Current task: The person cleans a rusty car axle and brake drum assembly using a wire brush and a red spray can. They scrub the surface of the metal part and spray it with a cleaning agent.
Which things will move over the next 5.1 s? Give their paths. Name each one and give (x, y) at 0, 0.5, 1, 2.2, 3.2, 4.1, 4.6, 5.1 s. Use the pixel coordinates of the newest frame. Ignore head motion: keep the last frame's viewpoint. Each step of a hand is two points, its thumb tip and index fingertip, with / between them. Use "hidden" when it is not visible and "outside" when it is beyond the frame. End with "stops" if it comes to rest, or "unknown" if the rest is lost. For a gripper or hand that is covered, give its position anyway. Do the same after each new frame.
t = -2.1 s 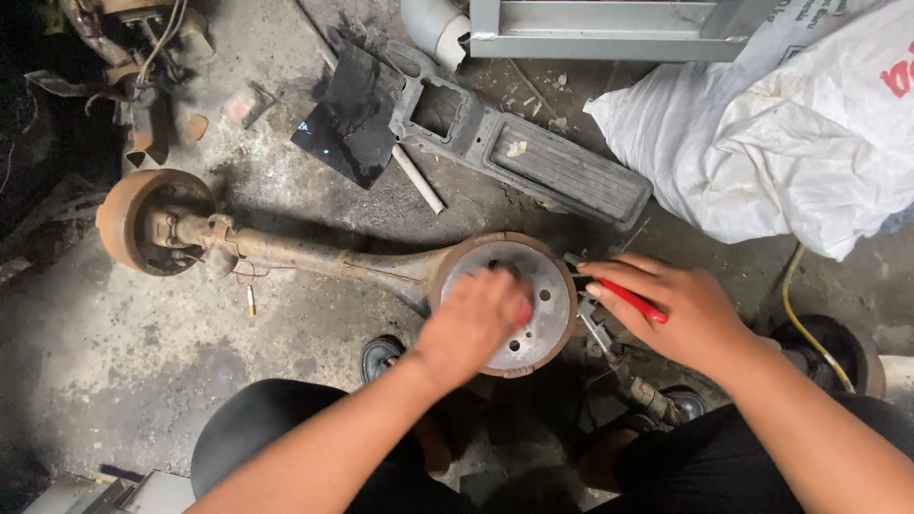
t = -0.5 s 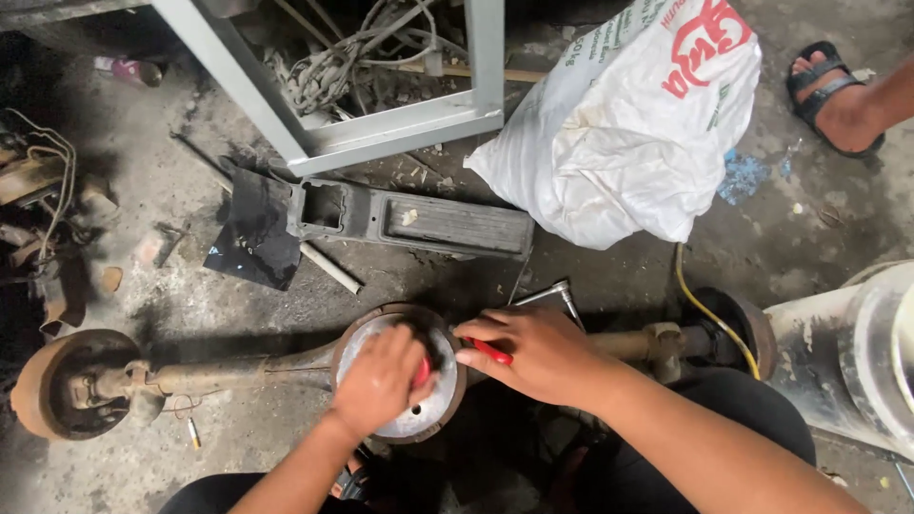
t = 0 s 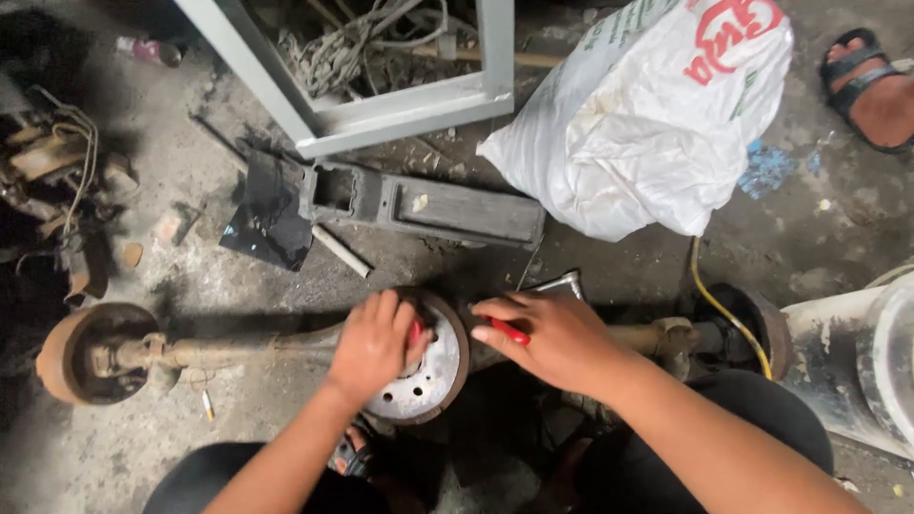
red-handled brush: (500, 328) (510, 322) (516, 323) (466, 358) (453, 384) (461, 347) (461, 332) (456, 334)
small tool with a round red top: (413, 334) (444, 353) (432, 354) (394, 411) (395, 415) (403, 381) (386, 350) (417, 393)
left hand: (428, 341)/(409, 334) (452, 348)/(433, 338) (439, 348)/(419, 343) (410, 411)/(386, 397) (403, 411)/(382, 399) (414, 381)/(391, 371) (407, 358)/(384, 350) (433, 395)/(406, 383)
right hand: (480, 332)/(477, 319) (492, 328)/(486, 313) (497, 324)/(491, 310) (463, 372)/(449, 367) (448, 379)/(440, 381) (461, 351)/(453, 344) (450, 339)/(442, 323) (445, 342)/(437, 326)

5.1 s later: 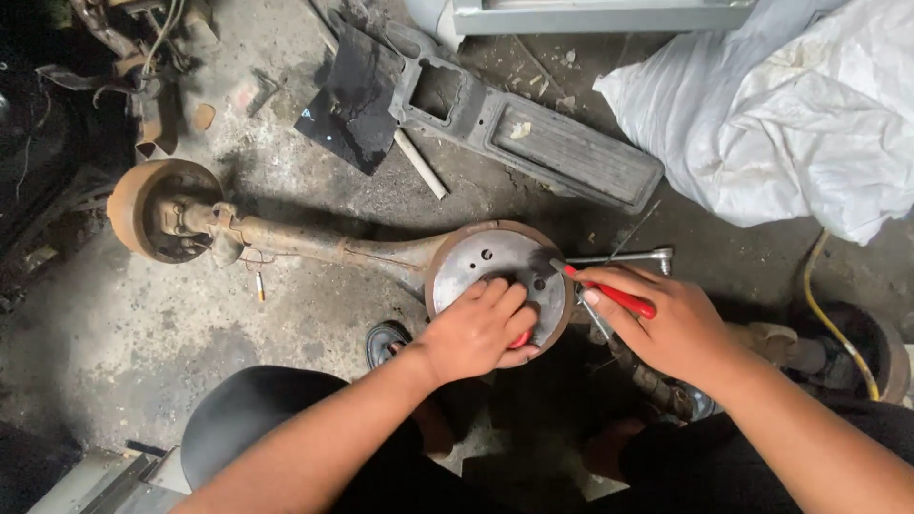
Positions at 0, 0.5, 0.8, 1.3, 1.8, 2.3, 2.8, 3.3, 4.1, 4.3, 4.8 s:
red-handled brush: (597, 287) (611, 269) (608, 344) (625, 286) (683, 240) (676, 242) (675, 246) (673, 243) (596, 287) (583, 287) (578, 333)
small tool with a round red top: (518, 337) (508, 311) (492, 274) (530, 274) (572, 312) (585, 312) (571, 285) (536, 247) (476, 300) (482, 319) (474, 285)
left hand: (536, 344)/(506, 323) (522, 326)/(499, 306) (511, 284)/(484, 262) (548, 292)/(524, 269) (588, 324)/(568, 298) (594, 325)/(586, 296) (579, 299)/(572, 270) (554, 272)/(544, 238) (486, 318)/(469, 289) (497, 330)/(472, 305) (496, 304)/(467, 280)
right hand: (586, 293)/(572, 272) (603, 287)/(585, 264) (609, 325)/(598, 335) (626, 292)/(610, 289) (672, 234)/(656, 236) (668, 240)/(652, 229) (661, 246)/(649, 233) (663, 248)/(647, 233) (601, 287)/(574, 266) (589, 288)/(567, 279) (583, 312)/(570, 327)

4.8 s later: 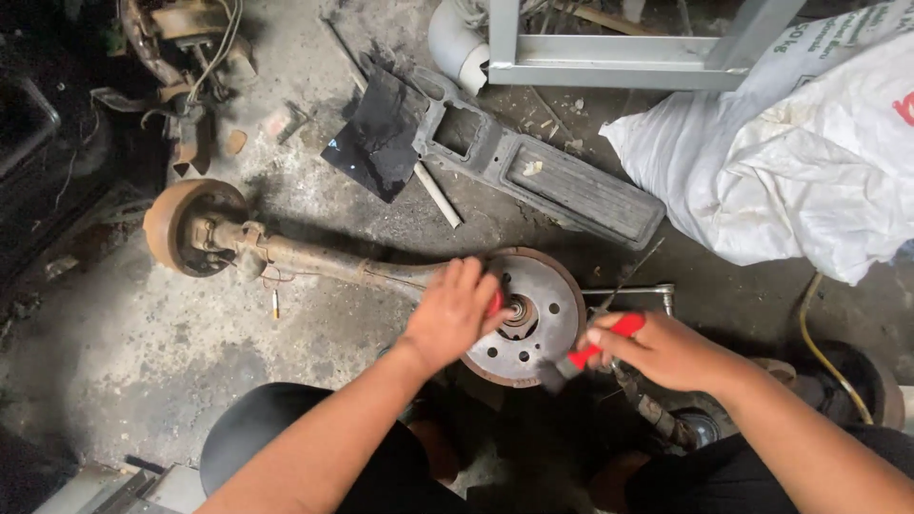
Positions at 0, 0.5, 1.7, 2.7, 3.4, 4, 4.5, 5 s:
red-handled brush: (591, 350) (622, 279) (635, 343) (589, 302) (667, 252) (620, 300) (633, 269) (611, 270)
small tool with a round red top: (493, 303) (522, 357) (502, 289) (485, 326) (520, 310) (529, 329) (514, 324) (525, 355)
round metal disc with holes and a rusty rim: (517, 316) (515, 315) (518, 313) (515, 302) stops
left hand: (513, 321)/(486, 299) (531, 351)/(508, 325) (518, 303)/(500, 269) (504, 340)/(489, 306) (536, 323)/(517, 302) (547, 350)/(523, 321) (529, 339)/(506, 316) (533, 361)/(513, 338)
right hand: (596, 330)/(583, 345) (629, 274)/(605, 274) (620, 313)/(618, 347) (565, 306)/(581, 313) (697, 221)/(651, 227) (628, 283)/(617, 302) (632, 267)/(613, 268) (627, 271)/(606, 262)

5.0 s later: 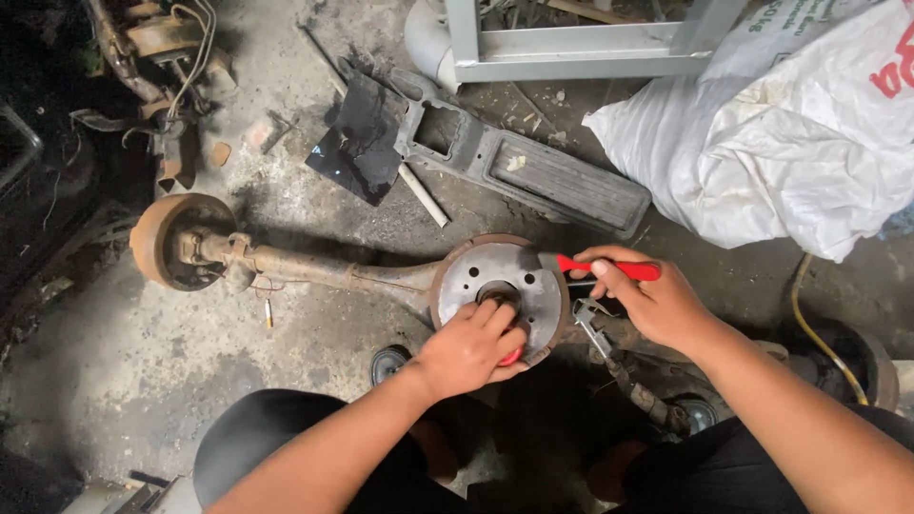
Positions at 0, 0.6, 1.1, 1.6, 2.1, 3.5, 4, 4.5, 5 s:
red-handled brush: (590, 266) (596, 265) (606, 249) (632, 237) (598, 272) (540, 395) (523, 376) (532, 368) (529, 358)
small tool with a round red top: (510, 354) (482, 286) (511, 286) (563, 354) (493, 357) (412, 305) (422, 253) (411, 319) (417, 266)
left hand: (518, 360)/(497, 338) (498, 304)/(476, 280) (530, 297)/(503, 277) (574, 362)/(556, 330) (508, 367)/(488, 347) (431, 307)/(406, 301) (439, 251)/(412, 246) (427, 316)/(404, 309) (429, 260)/(408, 258)
right hand: (605, 265)/(585, 257) (615, 264)/(588, 254) (620, 250)/(610, 242) (645, 238)/(636, 231) (623, 268)/(607, 265) (548, 416)/(532, 398) (536, 394)/(516, 377) (547, 384)/(525, 367) (545, 376)/(523, 356)

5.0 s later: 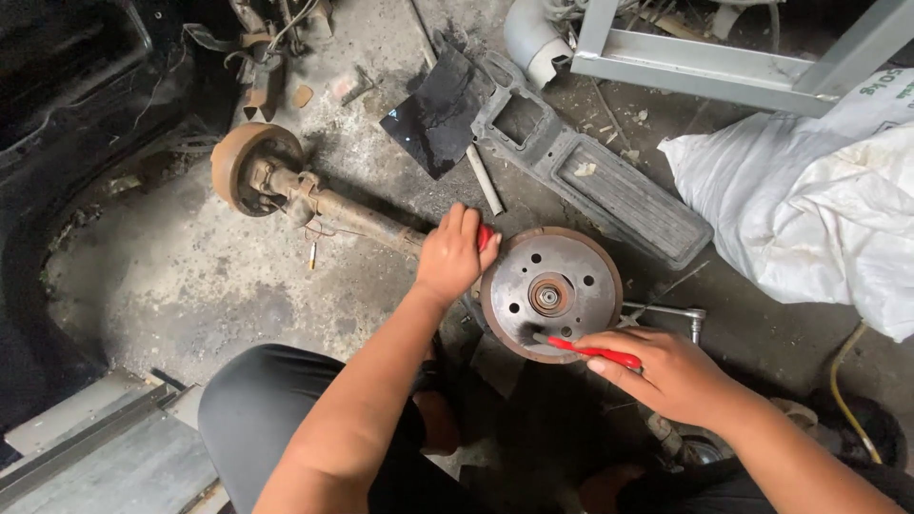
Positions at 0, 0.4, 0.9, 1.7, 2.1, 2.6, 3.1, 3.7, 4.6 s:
red-handled brush: (581, 348) (583, 349) (582, 325) (594, 317) (617, 298) (619, 315) (606, 325) (595, 349) (584, 237)
small tool with a round red top: (483, 238) (460, 305) (486, 231) (478, 249) (534, 205) (620, 224) (518, 227) (473, 305) (486, 253)
left hand: (497, 236)/(475, 230) (475, 297)/(453, 298) (504, 229)/(478, 226) (496, 250)/(468, 242) (554, 210)/(525, 197) (639, 228)/(614, 209) (541, 226)/(514, 220) (492, 306)/(463, 292) (504, 255)/(477, 248)
right hand: (595, 368)/(574, 346) (594, 370)/(573, 346) (600, 346)/(578, 323) (603, 337)/(587, 314) (624, 319)/(610, 298) (619, 326)/(610, 309) (608, 347)/(598, 326) (607, 347)/(587, 341) (592, 248)/(574, 235)

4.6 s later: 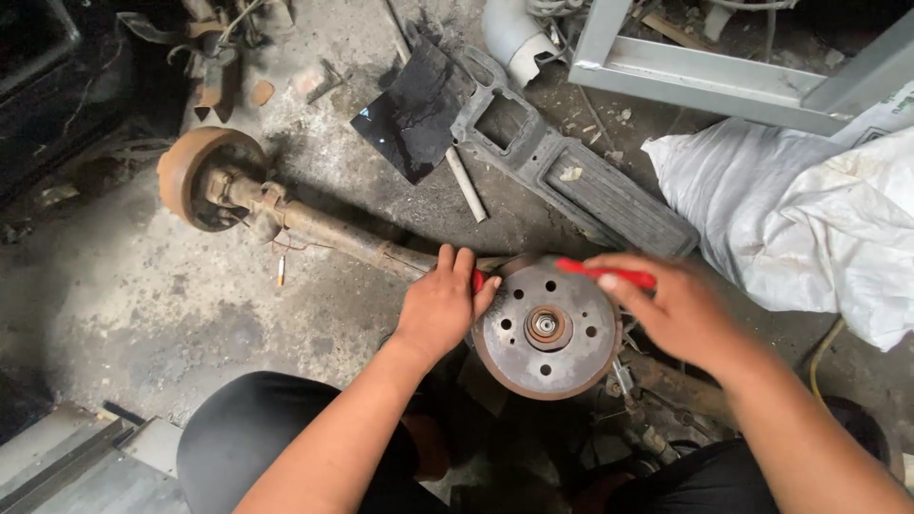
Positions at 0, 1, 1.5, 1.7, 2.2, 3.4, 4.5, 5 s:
red-handled brush: (588, 271) (723, 319) (738, 304) (737, 304) (726, 308) (651, 348) (658, 338) (653, 345)
small tool with a round red top: (477, 281) (604, 284) (635, 320) (619, 292) (573, 270) (546, 325) (549, 343) (548, 356)
left hand: (498, 284)/(467, 275) (625, 296)/(600, 269) (644, 331)/(638, 304) (631, 307)/(621, 282) (597, 284)/(574, 263) (554, 344)/(545, 317) (560, 353)/(554, 323) (555, 367)/(554, 338)
right hand: (598, 285)/(577, 269) (740, 325)/(711, 310) (751, 314)/(726, 298) (753, 314)/(727, 295) (740, 319)/(718, 299) (666, 364)/(647, 343) (671, 347)/(650, 331) (667, 350)/(646, 335)

